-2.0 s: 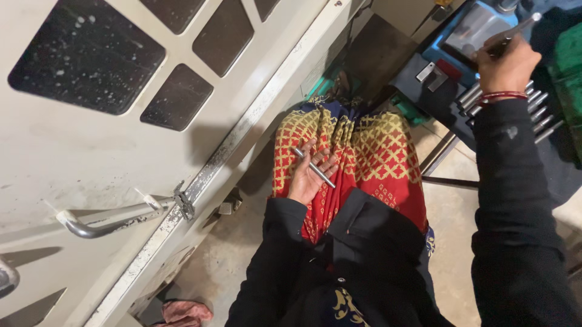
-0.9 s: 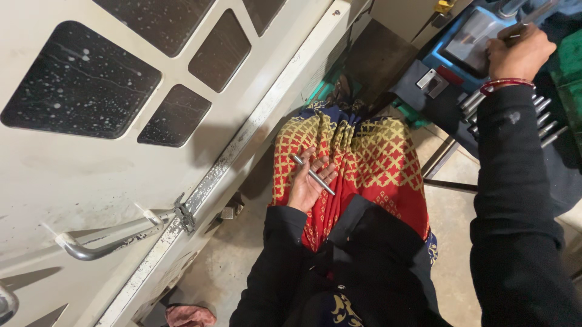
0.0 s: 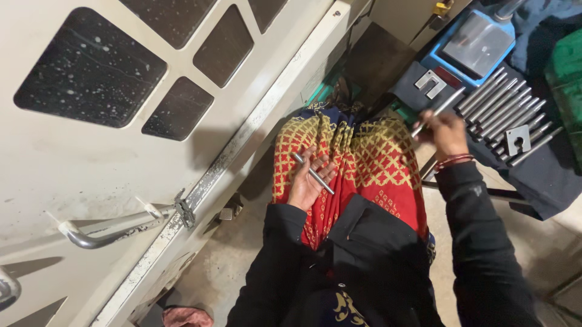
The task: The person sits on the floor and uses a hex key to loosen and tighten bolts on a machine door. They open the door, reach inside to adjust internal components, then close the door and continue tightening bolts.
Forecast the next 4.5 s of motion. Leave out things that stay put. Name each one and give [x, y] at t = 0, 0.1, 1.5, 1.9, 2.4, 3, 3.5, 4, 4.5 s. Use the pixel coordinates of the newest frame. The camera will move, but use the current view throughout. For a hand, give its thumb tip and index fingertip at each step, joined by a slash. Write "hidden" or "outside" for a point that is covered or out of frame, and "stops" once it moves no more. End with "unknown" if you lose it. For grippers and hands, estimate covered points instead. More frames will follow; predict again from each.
steel rod: [313, 173] [313, 174] [507, 140] [366, 172] [334, 174] [324, 176] [323, 171] [323, 174] [334, 176]
steel rod: [438, 112] [431, 121] [519, 140] [372, 167] [354, 168] [343, 173] [336, 170] [336, 165] [342, 173]
square metal gauge with keyhole slot: [517, 140] [517, 140] hidden hidden [323, 182] [328, 184] [322, 180] stops
left hand: [305, 159]/[313, 149] [306, 160]/[315, 150] [328, 165]/[339, 160] [331, 164]/[350, 168] [317, 165]/[327, 165] [325, 165]/[332, 166] [318, 162]/[326, 161] stops
right hand: [433, 110]/[430, 114] [424, 120]/[420, 123] [497, 147]/[517, 149] [371, 182]/[373, 171] [347, 179]/[345, 171] [334, 182]/[339, 173] [339, 180]/[334, 158] [333, 181]/[333, 169] [328, 180]/[335, 175]

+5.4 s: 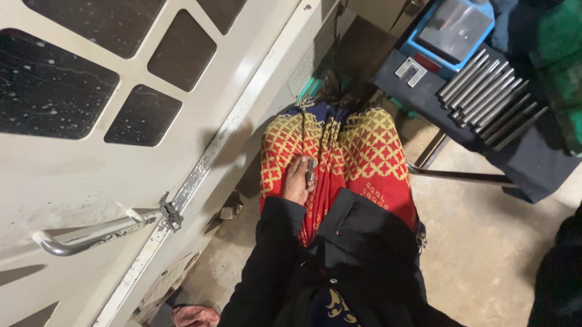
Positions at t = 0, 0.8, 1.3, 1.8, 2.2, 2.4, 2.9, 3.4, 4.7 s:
square metal gauge with keyhole slot: [309, 174] [326, 176] [520, 148] [547, 158] [547, 158] [547, 158] [547, 158] [547, 158] hidden
steel rod with stepped tip: [520, 129] [520, 129] [520, 129] [527, 126] [530, 128] [536, 122] [537, 132] [537, 132] [498, 126]
steel rod with stepped tip: [510, 124] [510, 124] [510, 124] [510, 124] [524, 125] [527, 120] [538, 127] [537, 126] [495, 119]
left hand: [303, 158]/[312, 163] [318, 165]/[327, 161] [320, 169]/[328, 158] [322, 170]/[331, 160] [326, 169]/[335, 160] [326, 168]/[335, 160] [329, 167]/[337, 159] [325, 166]/[334, 158] [205, 201]/[152, 206]
right hand: [390, 152]/[381, 145] [335, 173]/[333, 165] [548, 153]/[546, 148] [495, 146]/[519, 134] [503, 146]/[532, 129] [518, 145]/[541, 124] [565, 131]/[567, 124] [570, 119]/[563, 114] [526, 122]/[529, 118]

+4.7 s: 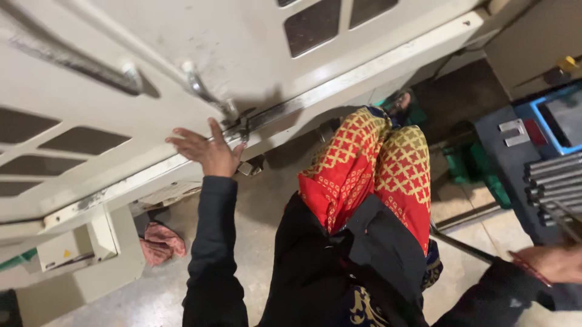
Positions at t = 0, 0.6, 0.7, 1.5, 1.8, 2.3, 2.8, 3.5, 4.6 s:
steel rod with stepped tip: [564, 223] [381, 141] [366, 147] [343, 189] [327, 198] [311, 208] [310, 215] [305, 224] [251, 176]
steel rod with stepped tip: [570, 213] [390, 152] [376, 155] [354, 191] [346, 198] [355, 180] [317, 223] [384, 159] [301, 112]
small metal door latch: [238, 128] [247, 128] [248, 128] [260, 111] stops
left hand: [246, 143]/[209, 119] [256, 135]/[231, 108] [259, 137]/[234, 110] [319, 169]/[317, 151] [330, 179]/[343, 169] [305, 187]/[321, 169] [310, 197]/[322, 175] [306, 207]/[324, 187] [248, 164]/[272, 162]
right hand: outside [399, 129]/[391, 131] [381, 134]/[373, 136] [355, 179]/[350, 172] [346, 189]/[337, 179] [351, 164]/[346, 148] [324, 217]/[320, 203] [403, 152]/[391, 157] [306, 114]/[296, 107]

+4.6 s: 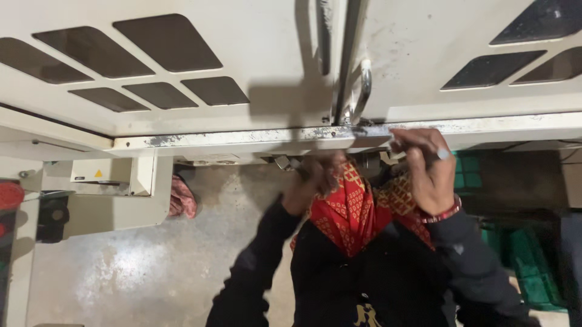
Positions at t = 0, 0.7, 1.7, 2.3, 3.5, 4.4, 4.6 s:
steel rod with stepped tip: [317, 177] [315, 92] [344, 98] [313, 90] [310, 93] [301, 91] [298, 93]
steel rod with stepped tip: [420, 143] [385, 116] [394, 120] [377, 118] [375, 120] [371, 120] [369, 121]
left hand: [316, 164]/[335, 170] [347, 83]/[370, 34] [369, 89]/[376, 56] [347, 73]/[355, 25] [344, 73]/[346, 29] [340, 75]/[347, 32] [339, 74]/[345, 34]
right hand: [411, 144]/[399, 132] [362, 116]/[358, 114] [371, 111]/[368, 96] [356, 121]/[352, 114] [351, 122]/[347, 113] [347, 120]/[343, 122] [346, 118]/[344, 121]

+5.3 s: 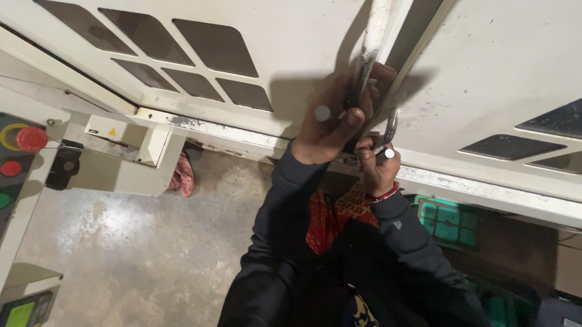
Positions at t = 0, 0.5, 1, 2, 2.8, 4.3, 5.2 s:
steel rod with stepped tip: [325, 114] [307, 113] [287, 109] [260, 101] [305, 92] [356, 113] [333, 115]
steel rod with stepped tip: [387, 154] [389, 156] [394, 156] [395, 155] [395, 146] [398, 150] [388, 151]
white sliding machine door with chrome handle: [500, 91] [493, 90] [486, 89] [486, 91] [489, 88] [471, 99] [480, 83]
white sliding machine door with white handle: [236, 62] [221, 62] [203, 62] [188, 63] [216, 69] [257, 61] [241, 61]
left hand: [360, 112]/[380, 71] [343, 105]/[352, 67] [321, 98]/[332, 60] [288, 90]/[299, 55] [335, 82]/[344, 66] [384, 98]/[384, 65] [364, 101]/[373, 64]
right hand: [366, 150]/[362, 146] [367, 151]/[364, 147] [371, 151]/[369, 143] [373, 149]/[372, 142] [374, 138]/[373, 137] [378, 145]/[376, 137] [367, 142]/[366, 140]

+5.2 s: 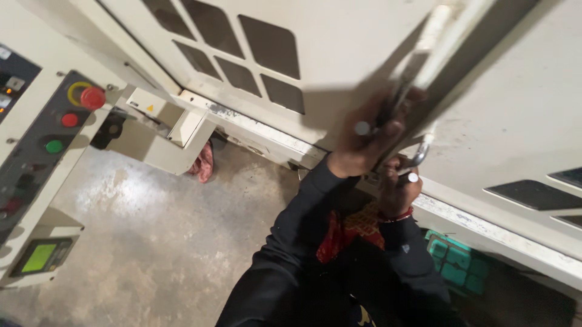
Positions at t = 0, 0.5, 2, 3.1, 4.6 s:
steel rod with stepped tip: [365, 130] [334, 125] [294, 118] [303, 107] [259, 91]
steel rod with stepped tip: [410, 178] [391, 176] [373, 175] [377, 162] [357, 158]
white sliding machine door with white handle: [291, 64] [276, 54] [243, 49] [244, 39] [206, 31]
left hand: [398, 123]/[414, 90] [372, 122]/[388, 98] [308, 103]/[322, 82] [322, 87]/[333, 72] [257, 69]/[285, 56]
right hand: [391, 164]/[389, 162] [373, 166]/[372, 163] [358, 167]/[354, 162] [363, 156]/[361, 152] [342, 153]/[342, 149]

